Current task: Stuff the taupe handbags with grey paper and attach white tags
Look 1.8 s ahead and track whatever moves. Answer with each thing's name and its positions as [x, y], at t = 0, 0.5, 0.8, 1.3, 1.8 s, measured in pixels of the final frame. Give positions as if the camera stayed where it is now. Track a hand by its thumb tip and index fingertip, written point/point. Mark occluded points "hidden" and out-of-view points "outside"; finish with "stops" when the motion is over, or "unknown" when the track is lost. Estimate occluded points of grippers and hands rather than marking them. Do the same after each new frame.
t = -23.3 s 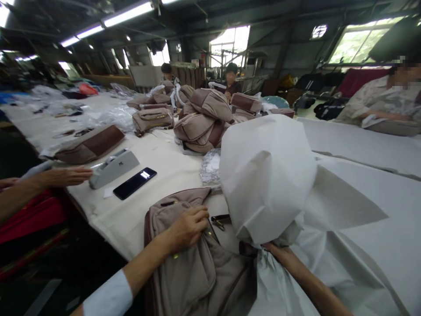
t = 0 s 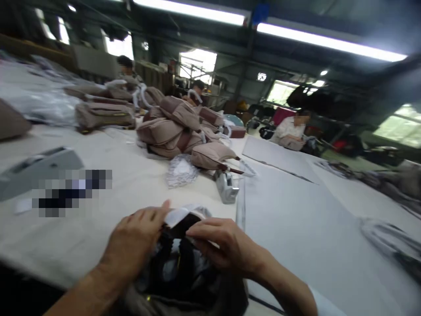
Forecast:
taupe handbag: [187, 276] [187, 242] [189, 240] stops
coiled dark brown strap: [178, 259] [165, 234] stops
grey paper sheet: [309, 228] [309, 228] [309, 228] [328, 225] [326, 226]
left hand: [156, 225]/[166, 213] [162, 196]/[164, 184] unknown
right hand: [206, 242]/[196, 238] [284, 282]/[286, 285] [305, 287]/[308, 293] [291, 265]/[289, 265] [264, 245]/[270, 249]

